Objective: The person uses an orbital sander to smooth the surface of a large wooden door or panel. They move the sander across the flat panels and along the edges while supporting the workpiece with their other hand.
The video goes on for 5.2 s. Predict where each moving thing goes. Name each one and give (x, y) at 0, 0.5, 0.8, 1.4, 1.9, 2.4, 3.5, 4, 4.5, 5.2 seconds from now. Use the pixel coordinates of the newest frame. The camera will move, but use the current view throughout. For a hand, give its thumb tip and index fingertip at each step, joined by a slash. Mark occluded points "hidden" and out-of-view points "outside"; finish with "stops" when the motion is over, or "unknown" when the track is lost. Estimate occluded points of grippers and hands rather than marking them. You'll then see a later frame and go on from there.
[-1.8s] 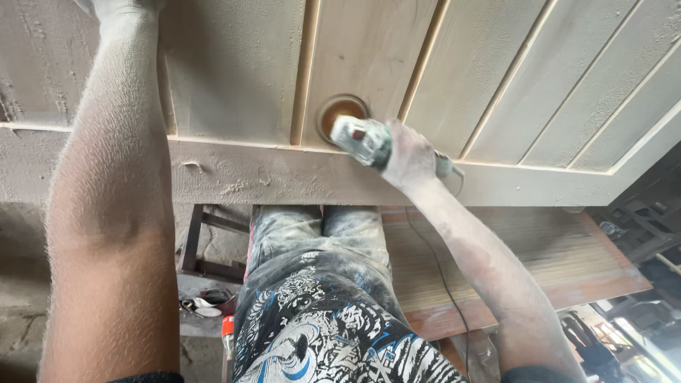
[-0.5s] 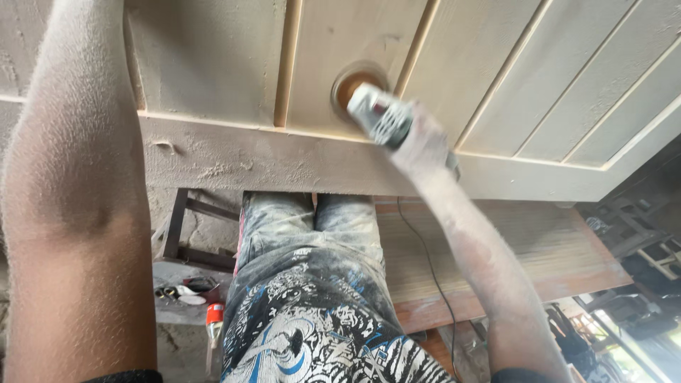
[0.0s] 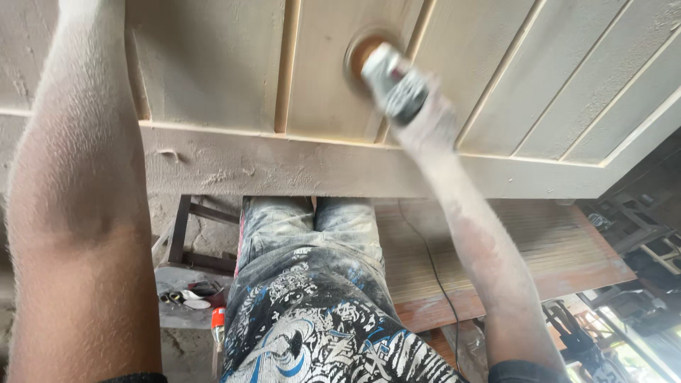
corded disc sander: (396, 85) outside outside outside outside outside outside outside outside outside
right hand: (388, 111)/(420, 84) (433, 32)/outside outside outside outside outside outside outside outside outside

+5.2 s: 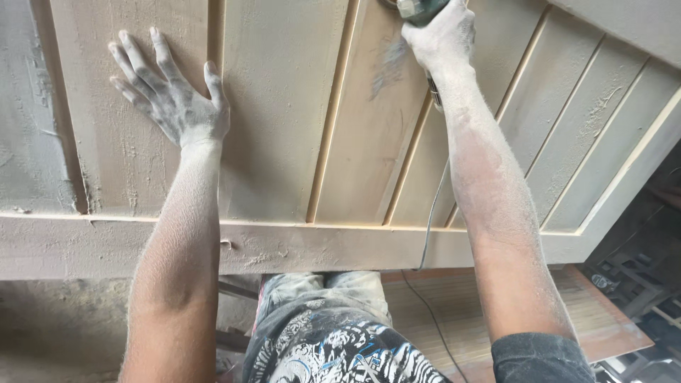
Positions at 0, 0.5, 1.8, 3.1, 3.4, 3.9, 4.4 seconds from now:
corded disc sander: (421, 9) (392, 60) (424, 88) (444, 45) (460, 63) (434, 139) (416, 159)
left hand: (207, 64)/(149, 30) (209, 59)/(152, 29) (214, 68)/(161, 33) (220, 69)/(165, 38) (216, 67)/(164, 38) (210, 72)/(152, 48) (342, 195)/(325, 175)
right hand: (410, 29)/(439, 5) (390, 91)/(420, 64) (415, 112)/(447, 94) (428, 68)/(467, 35) (440, 92)/(476, 64) (428, 164)/(458, 140) unknown

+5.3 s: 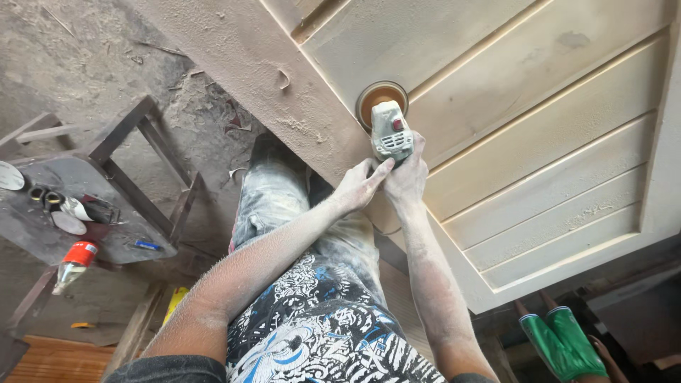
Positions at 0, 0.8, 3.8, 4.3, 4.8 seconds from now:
corded disc sander: (390, 131) (378, 91) (457, 133) (424, 80) (441, 28)
left hand: (389, 165)/(380, 177) (377, 121)/(374, 146) unknown
right hand: (377, 157)/(409, 134) (373, 117)/(396, 88) (441, 152)/(471, 139) (414, 107)/(443, 87) (434, 60)/(472, 29)

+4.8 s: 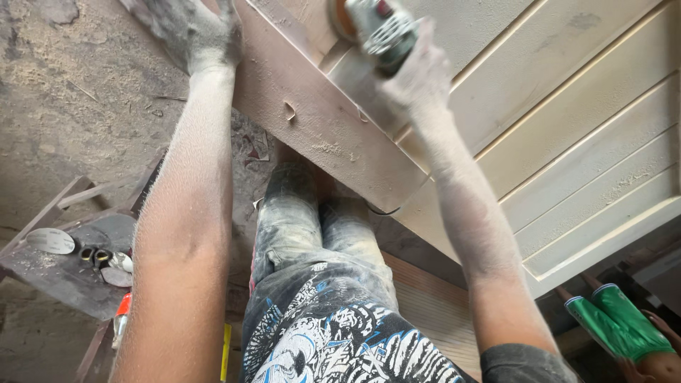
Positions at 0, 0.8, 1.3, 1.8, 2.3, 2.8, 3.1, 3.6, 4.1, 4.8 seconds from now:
corded disc sander: (383, 33) (375, 43) outside (360, 34) outside (340, 36) outside (373, 3) outside outside
left hand: outside outside outside outside outside outside outside outside outside (279, 14)/outside
right hand: (383, 66)/(417, 29) (389, 67)/(419, 32) outside (380, 63)/(406, 30) (429, 9)/outside (350, 60)/(373, 26) (385, 28)/outside (368, 39)/(406, 1) (422, 28)/outside outside

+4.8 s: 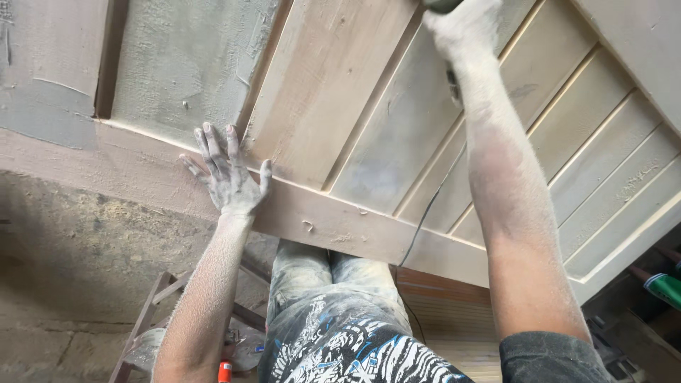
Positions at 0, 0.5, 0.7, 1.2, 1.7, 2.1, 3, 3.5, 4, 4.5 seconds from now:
corded disc sander: (442, 4) (373, 50) outside outside outside outside outside outside outside (522, 8)
left hand: (264, 154)/(225, 123) (233, 127)/(189, 98) (231, 122)/(189, 94) (229, 120)/(190, 92) (229, 127)/(192, 93) (229, 127)/(191, 95) (224, 126)/(184, 93) stops
right hand: (426, 16)/outside (384, 78)/(408, 47) (411, 14)/outside outside outside outside (475, 21)/outside (464, 9)/outside outside (497, 37)/(537, 13)

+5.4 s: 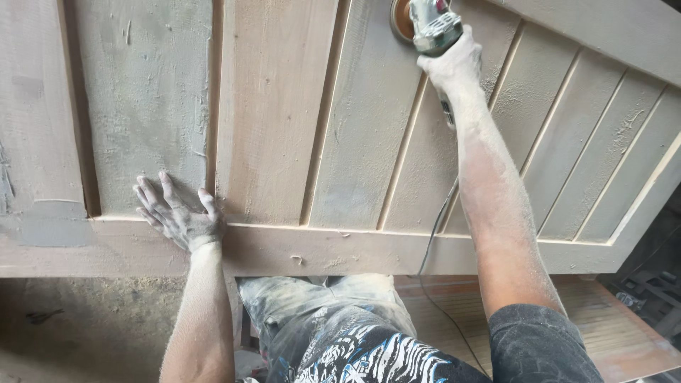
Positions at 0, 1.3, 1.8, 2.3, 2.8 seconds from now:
corded disc sander: (434, 26) (386, 91) (360, 175) (382, 107) (410, 58)
left hand: (201, 191)/(160, 169) (204, 193)/(160, 176) (204, 197)/(163, 182) (210, 199)/(169, 179) (214, 197)/(173, 177)
right hand: (422, 64)/(455, 33) (382, 125)/(407, 93) (370, 189)/(381, 172) (385, 136)/(404, 109) (402, 89)/(427, 57)

